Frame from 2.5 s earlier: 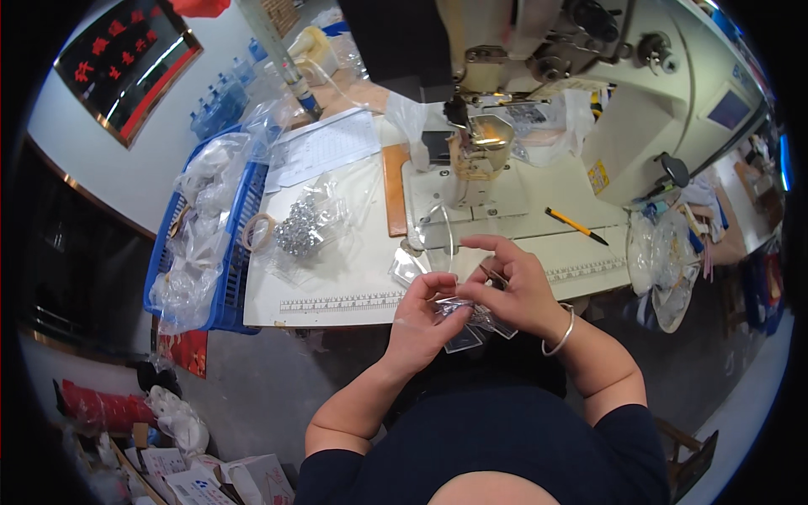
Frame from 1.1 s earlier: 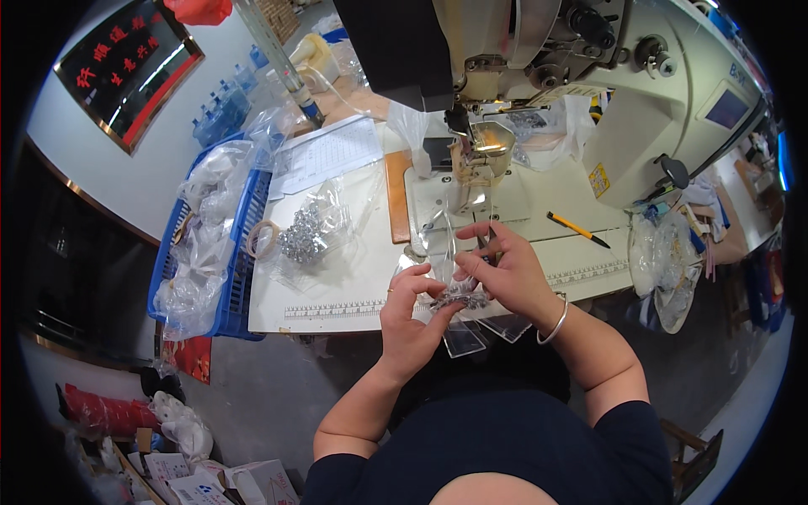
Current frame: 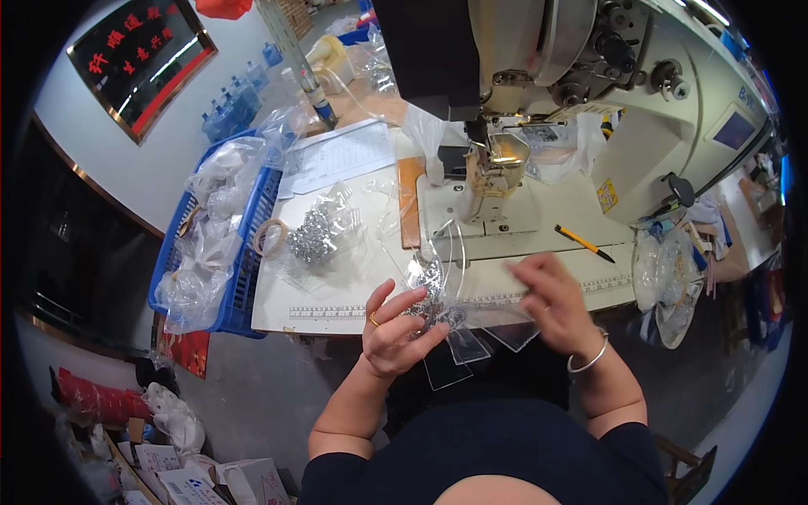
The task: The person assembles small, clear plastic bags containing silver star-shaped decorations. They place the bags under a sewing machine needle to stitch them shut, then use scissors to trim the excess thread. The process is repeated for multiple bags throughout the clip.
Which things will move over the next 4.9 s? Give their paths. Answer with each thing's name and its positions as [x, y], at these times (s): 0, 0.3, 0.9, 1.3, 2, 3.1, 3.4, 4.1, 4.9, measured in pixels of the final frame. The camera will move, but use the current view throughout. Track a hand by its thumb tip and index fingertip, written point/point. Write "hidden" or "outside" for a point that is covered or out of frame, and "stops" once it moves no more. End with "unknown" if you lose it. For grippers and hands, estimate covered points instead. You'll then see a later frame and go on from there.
silver rhinestone ornament on clear plastic: [432, 307] [438, 309] [440, 312] [442, 316] [415, 285] [441, 285] [447, 285] [449, 264] [464, 289]
green and blue thread snips: [494, 298] [492, 310] hidden hidden [509, 281] [481, 264] [489, 264] [505, 262] [507, 287]
left hand: [437, 322]/[449, 327] [446, 328]/[455, 329] [442, 327]/[451, 327] [449, 330]/[456, 332] [421, 290]/[420, 269] [433, 301]/[423, 260] [441, 302]/[442, 231] [406, 297]/[430, 269] [433, 312]/[444, 290]
right hand: [511, 307]/[511, 272] [464, 319]/[462, 302] [479, 315]/[476, 286] [473, 322]/[471, 307] [485, 300]/[479, 272] [450, 282]/[452, 249] [465, 289]/[466, 239] [480, 260]/[480, 260] [495, 280]/[485, 287]

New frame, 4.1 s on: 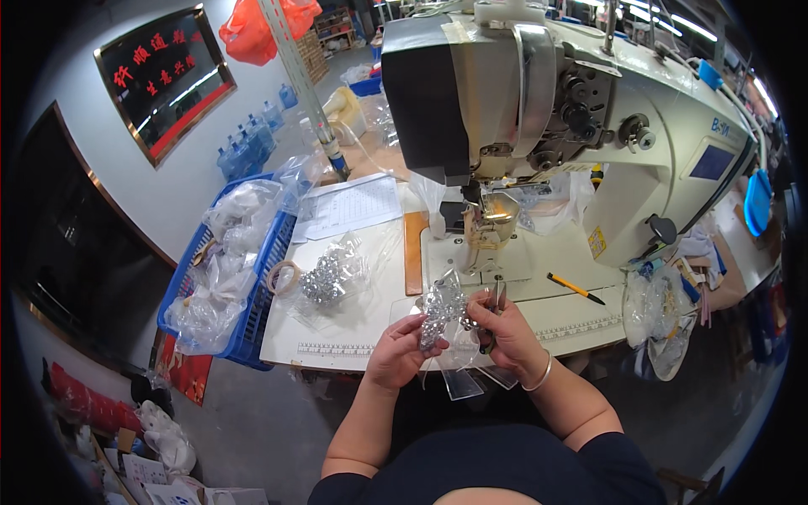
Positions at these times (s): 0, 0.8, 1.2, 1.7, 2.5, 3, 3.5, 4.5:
silver rhinestone ornament on clear plastic: [444, 309] [459, 332] [416, 318] [359, 325] [415, 289] [419, 294] [317, 243] hidden
green and blue thread snips: [495, 307] [490, 330] [471, 319] [448, 310] [447, 314] [447, 316] [393, 281] [552, 295]
left hand: [406, 337]/[428, 313] [430, 352]/[440, 333] [379, 336]/[376, 307] [315, 322]/[318, 300] [402, 324]/[400, 290] [405, 325]/[398, 295] [308, 271]/[297, 248] [370, 297]/[354, 277]
right hand: [472, 305]/[472, 305] [486, 323]/[477, 329] [457, 320]/[449, 306] [431, 322]/[430, 275] [422, 311]/[424, 293] [425, 317]/[428, 301] [379, 287]/[372, 263] [538, 262]/[543, 246]

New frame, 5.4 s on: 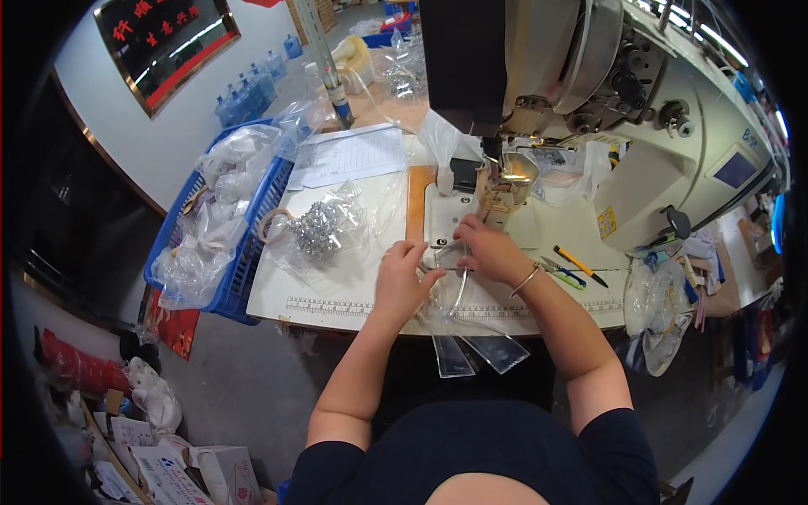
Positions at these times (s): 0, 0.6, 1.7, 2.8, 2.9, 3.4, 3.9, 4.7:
silver rhinestone ornament: hidden hidden hidden [476, 296] [474, 303] [467, 308] stops
clear plastic strip: [444, 268] [421, 290] [417, 288] [458, 326] [458, 332] stops
left hand: [438, 268]/[425, 242] [425, 305]/[406, 285] [368, 256]/[373, 239] [464, 305]/[465, 305] [458, 302]/[458, 307] [457, 314]/[454, 314] stops
right hand: [462, 264]/[461, 241] [428, 295]/[426, 286] [524, 182]/[544, 190] [486, 306]/[481, 303] [483, 310]/[477, 308] [477, 317]/[474, 315] [477, 319]/[474, 320] [478, 324]/[474, 324]

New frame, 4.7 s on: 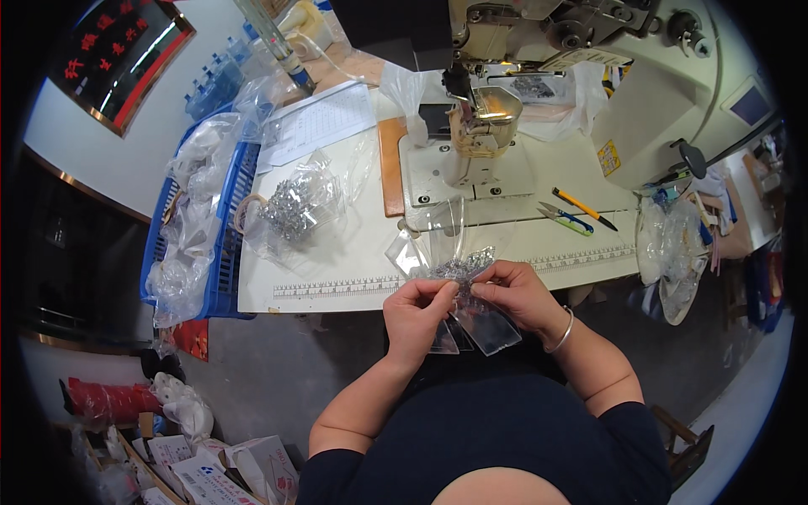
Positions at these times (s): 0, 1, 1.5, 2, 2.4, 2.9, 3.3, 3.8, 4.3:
silver rhinestone ornament: [463, 275] [461, 274] [460, 273] [462, 274] [463, 274] [461, 274] [452, 275] [446, 258] [449, 264]
clear plastic strip: [460, 303] [459, 302] [461, 303] [461, 304] [462, 303] [460, 300] [457, 287] [454, 262] [456, 274]
left hand: [452, 286]/[449, 287] [447, 286]/[449, 286] [448, 285]/[448, 285] [451, 284]/[449, 285] [453, 285]/[450, 286] [454, 287]/[444, 287] [446, 289]/[445, 273] stops
right hand: [476, 289]/[472, 288] [473, 285]/[470, 285] [474, 286]/[471, 286] [475, 286]/[472, 286] [475, 287]/[472, 287] [473, 289]/[468, 287] [471, 286]/[469, 280] [456, 257]/[465, 253] [454, 257]/[468, 256]

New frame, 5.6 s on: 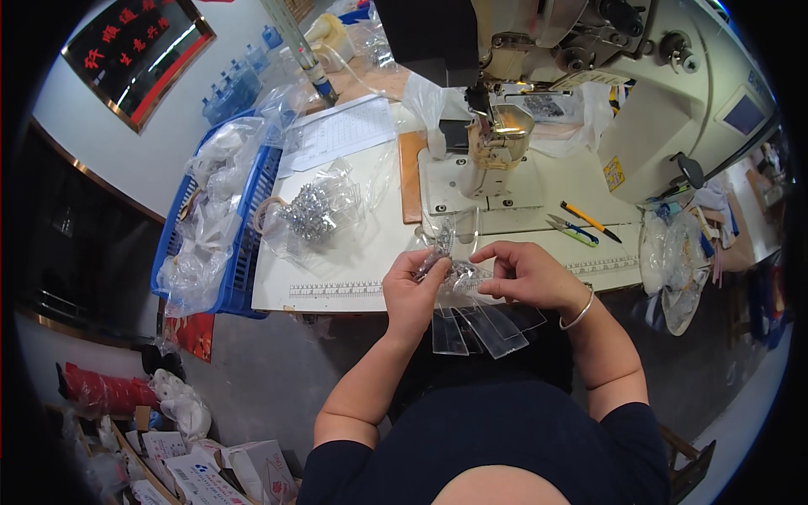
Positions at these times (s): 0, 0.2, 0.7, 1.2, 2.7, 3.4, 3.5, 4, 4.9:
silver rhinestone ornament: [446, 265] [449, 268] [449, 280] stops
left hand: [444, 262]/[436, 252] [446, 265]/[441, 251] [460, 294]/[455, 266] [463, 298]/[458, 264] [436, 285]/[441, 261] [435, 285]/[440, 264] [436, 285]/[440, 265] [436, 290]/[441, 265] [454, 287]/[446, 263]
right hand: [483, 291]/[476, 268] [491, 282]/[485, 243] [474, 280]/[463, 251] [470, 287]/[467, 265] [472, 286]/[476, 263] [472, 286]/[479, 280] [471, 287]/[478, 281] [470, 287]/[478, 283] [497, 242]/[509, 230]

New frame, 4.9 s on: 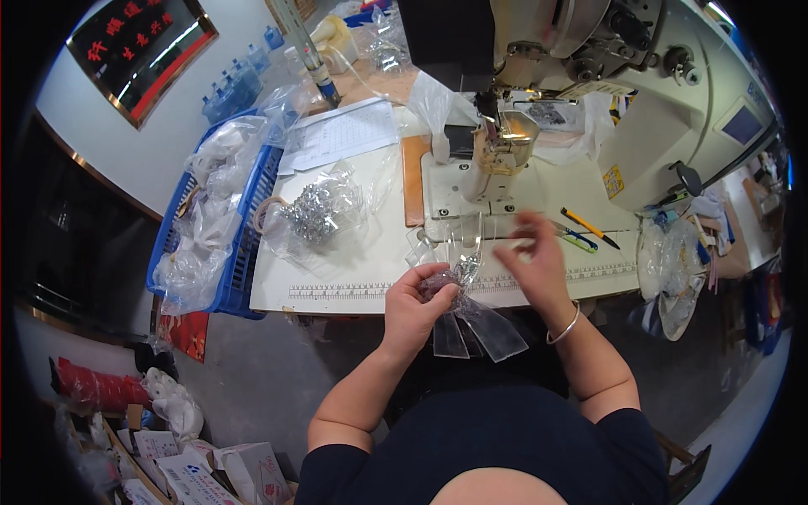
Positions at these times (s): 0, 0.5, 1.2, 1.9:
silver rhinestone ornament: [449, 280] [466, 268] [480, 245] [487, 153]
clear plastic strip: [462, 287] [473, 280] [488, 256] [482, 173]
left hand: [456, 289]/[448, 266] [477, 291]/[480, 254] [478, 269]/[488, 236] [475, 149]/[480, 142]
right hand: [498, 245]/[511, 234] [493, 271]/[500, 268] [509, 241]/[521, 243] [514, 146]/[526, 156]

